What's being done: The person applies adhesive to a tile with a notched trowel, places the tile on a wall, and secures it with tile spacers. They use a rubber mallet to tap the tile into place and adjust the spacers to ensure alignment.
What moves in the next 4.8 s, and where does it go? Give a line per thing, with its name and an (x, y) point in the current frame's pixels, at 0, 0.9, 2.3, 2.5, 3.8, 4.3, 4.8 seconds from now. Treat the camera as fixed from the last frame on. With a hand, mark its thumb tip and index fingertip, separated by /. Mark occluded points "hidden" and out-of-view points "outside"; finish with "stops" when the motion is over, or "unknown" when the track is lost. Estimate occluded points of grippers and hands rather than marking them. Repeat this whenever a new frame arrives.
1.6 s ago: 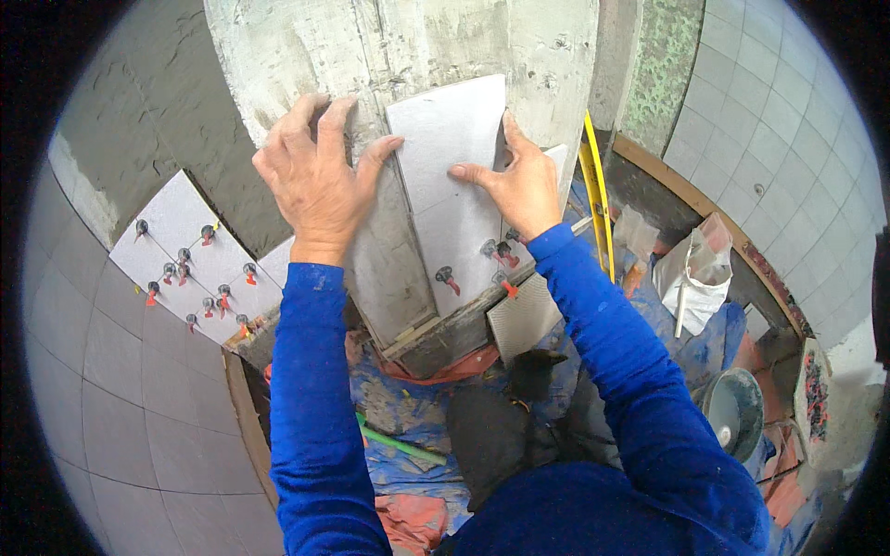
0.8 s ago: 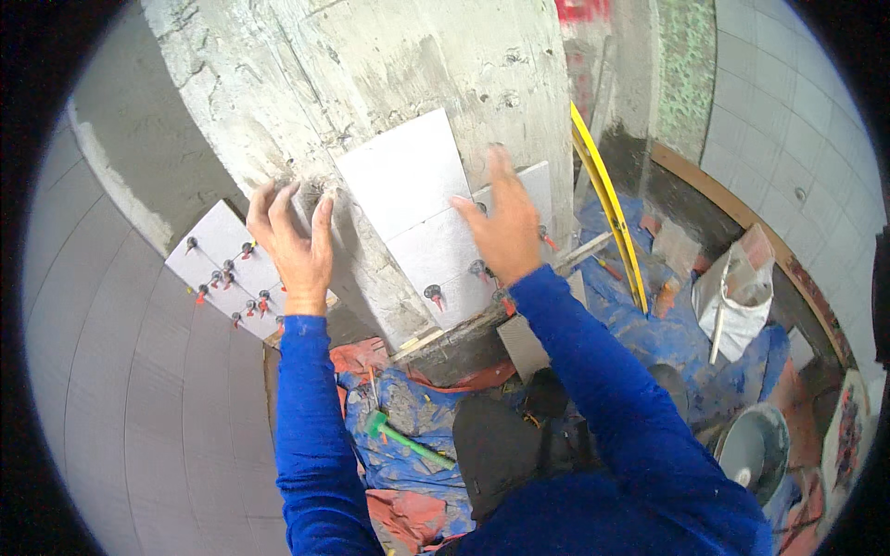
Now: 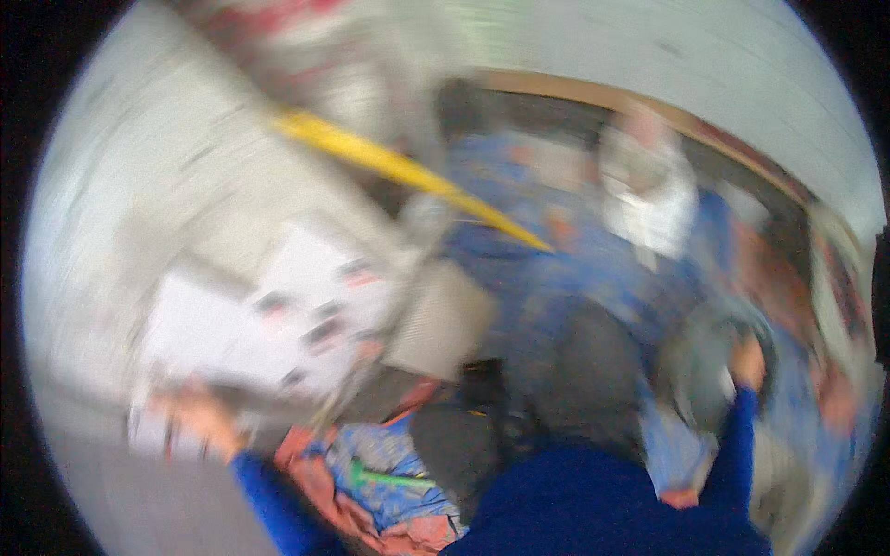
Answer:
left hand: (187, 375)/(155, 378) (188, 385)/(160, 379) (229, 364)/(229, 370) (231, 365)/(231, 369) (357, 294)/(347, 279) (368, 299)/(361, 285) (359, 362)/(351, 350)
right hand: (734, 328)/(739, 327) (717, 370)/(723, 366) (714, 369)/(717, 364) (716, 367)/(719, 361) (836, 326)/(846, 327) (841, 310)/(848, 317) (852, 328)/(853, 335)

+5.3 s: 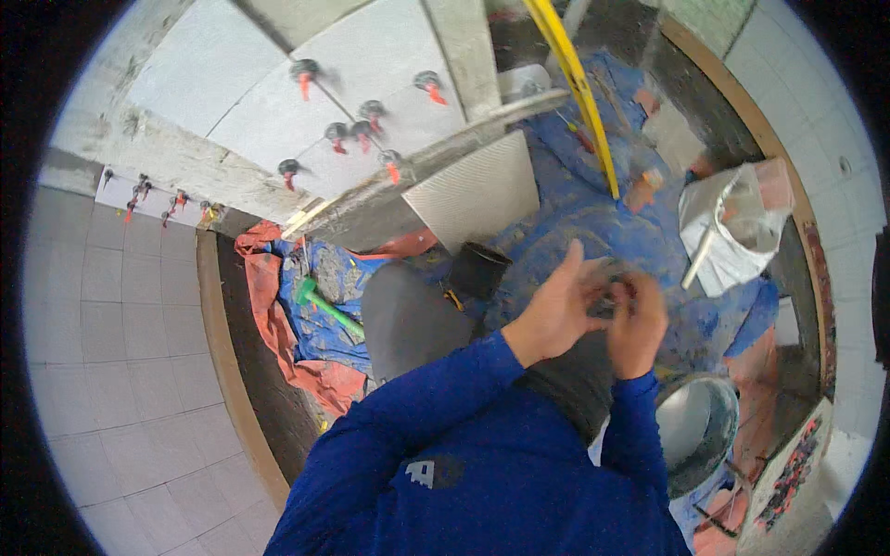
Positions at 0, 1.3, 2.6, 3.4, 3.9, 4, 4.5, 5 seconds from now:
black and red tile leveling spacer: (613, 291) (267, 186) (305, 83) (298, 70) stops
black and red tile leveling spacer: hidden (249, 185) hidden hidden hidden (250, 114) (302, 127) (288, 134)
left hand: (566, 246)/(616, 266) (258, 183)/(270, 164) (239, 51)/(260, 1) (234, 29)/(241, 18) (249, 66)/(247, 50) (263, 98)/(266, 95) (285, 72)/(299, 79) (296, 85)/(311, 92)
right hand: (630, 294)/(632, 287) (262, 187)/(273, 183) (304, 95)/(315, 93) (300, 79)/(306, 69) (292, 90)/(302, 83) (295, 90)/(311, 85) (305, 97)/(314, 89) (300, 95)/(314, 86)

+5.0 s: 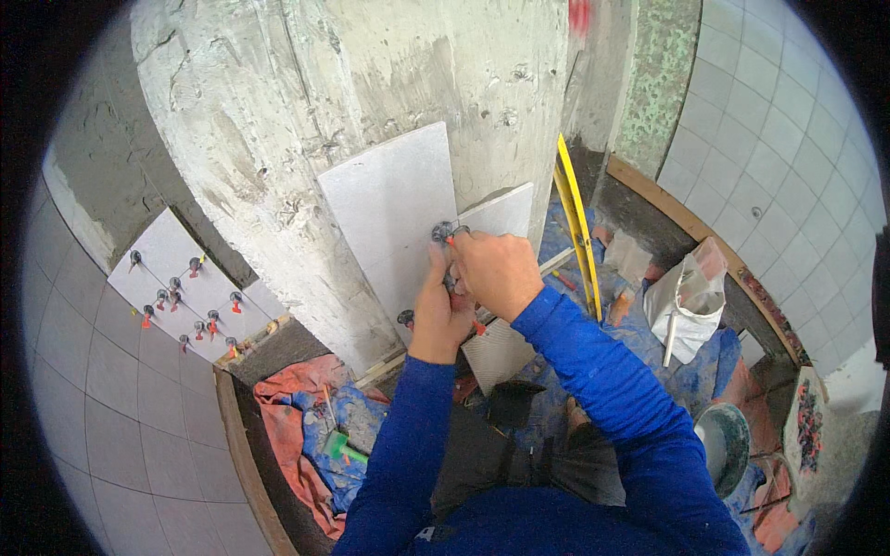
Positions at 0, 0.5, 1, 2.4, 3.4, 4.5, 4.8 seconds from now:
black and red tile leveling spacer: (445, 286) (437, 291) (429, 296) (397, 269) (386, 263) stops
left hand: (438, 244)/(455, 254) (435, 244)/(454, 249) (418, 274)/(427, 255) (363, 253)/(350, 254) (363, 251)/(353, 253) (378, 264)/(401, 261) (380, 260)/(404, 254)
right hand: (458, 255)/(467, 251) (456, 249)/(469, 253) (464, 262)/(474, 253) (412, 280)/(411, 269) (400, 284)/(395, 273) (393, 271)/(408, 282) (393, 273)/(409, 286)

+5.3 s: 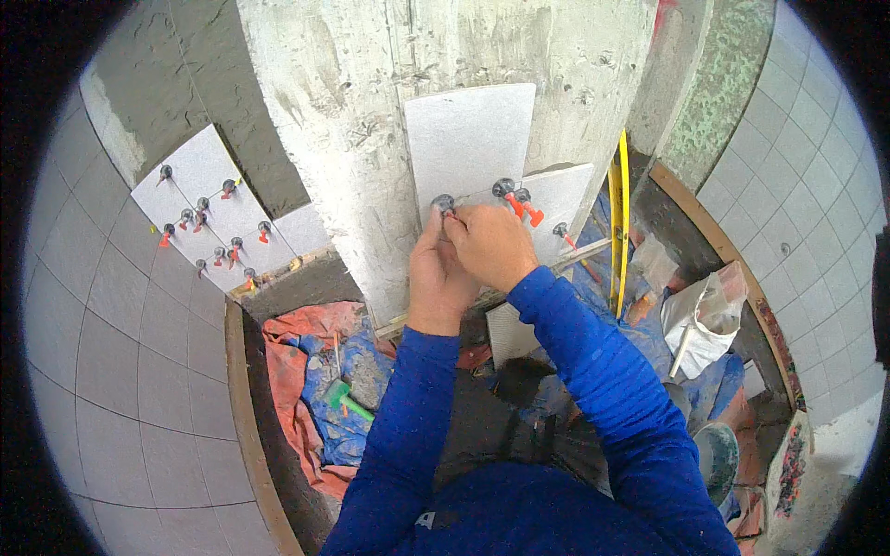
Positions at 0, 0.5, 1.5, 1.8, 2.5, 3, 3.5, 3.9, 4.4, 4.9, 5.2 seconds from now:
left hand: (433, 209)/(454, 205) (434, 207)/(448, 208) (431, 212)/(463, 201) (430, 211)/(464, 197) (431, 203)/(459, 203) (420, 203)/(444, 203) (478, 202)/(500, 198) (485, 187)/(499, 194) (472, 193)/(493, 199) (480, 188)/(494, 192) (498, 181)/(504, 188)
right hand: (448, 219)/(462, 233) (448, 228)/(462, 235) (451, 223)/(467, 220) (455, 226)/(465, 225) (452, 231)/(459, 229) (442, 238)/(444, 233) (493, 212)/(505, 207) (504, 212)/(508, 220) (500, 216)/(507, 220) (500, 214)/(507, 215) (504, 209)/(515, 212)

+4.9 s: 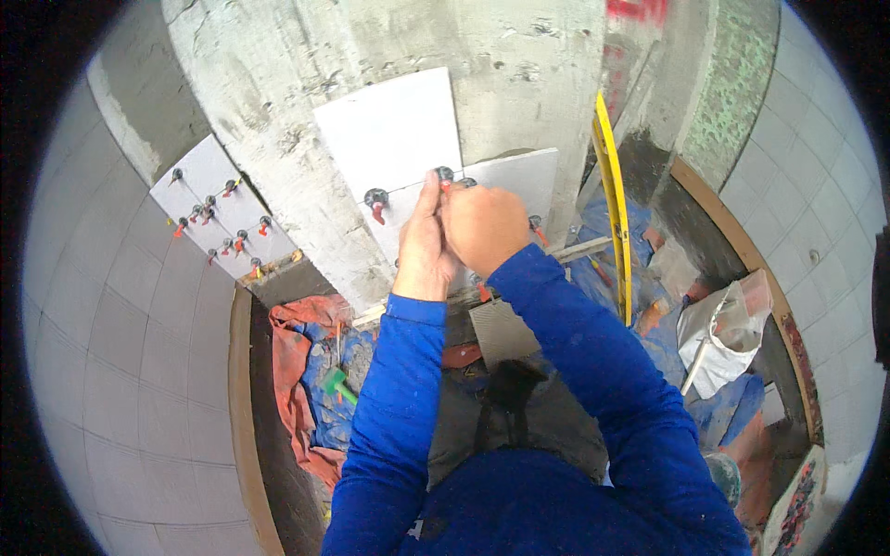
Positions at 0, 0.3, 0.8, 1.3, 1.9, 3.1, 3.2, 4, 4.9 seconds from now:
green rubber mallet: (341, 388) (341, 388) (341, 388) (341, 388) (341, 388) (341, 388) (353, 398) (266, 286) (322, 249)
left hand: (432, 180)/(448, 183) (449, 172)/(457, 179) (423, 218)/(435, 226) (347, 192)/(343, 187) (347, 189)/(346, 183) (343, 386)/(332, 391) (395, 422)/(378, 430) (314, 350)/(305, 325) (358, 320)/(327, 297)
right hand: (447, 205)/(459, 207) (451, 200)/(468, 203) (454, 203)/(475, 200) (467, 123)/(475, 116) (467, 115)/(469, 113) unknown

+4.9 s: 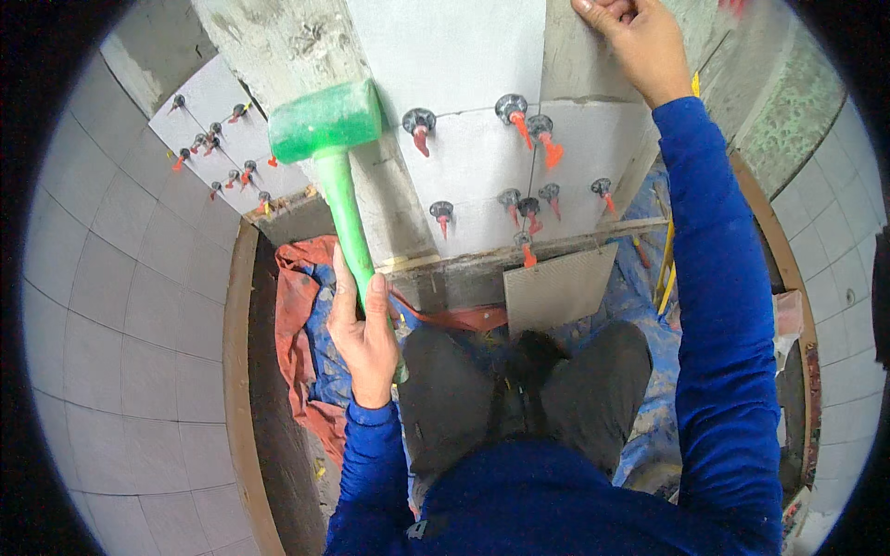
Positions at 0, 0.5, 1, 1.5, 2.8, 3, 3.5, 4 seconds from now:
left hand: (377, 278)/(340, 245) (379, 277)/(340, 247) (385, 276)/(348, 246) (386, 284)/(353, 254) (457, 178)/(490, 191) (487, 121)/(516, 140) (513, 106)/(522, 123) (515, 101)/(522, 114)
right hand: (583, 3)/(609, 9) (584, 0)/(607, 6) outside/(611, 7) (592, 2)/(613, 9) (520, 153)/(556, 142) (510, 147)/(540, 141) (516, 138)/(531, 143) (523, 145)/(530, 140)

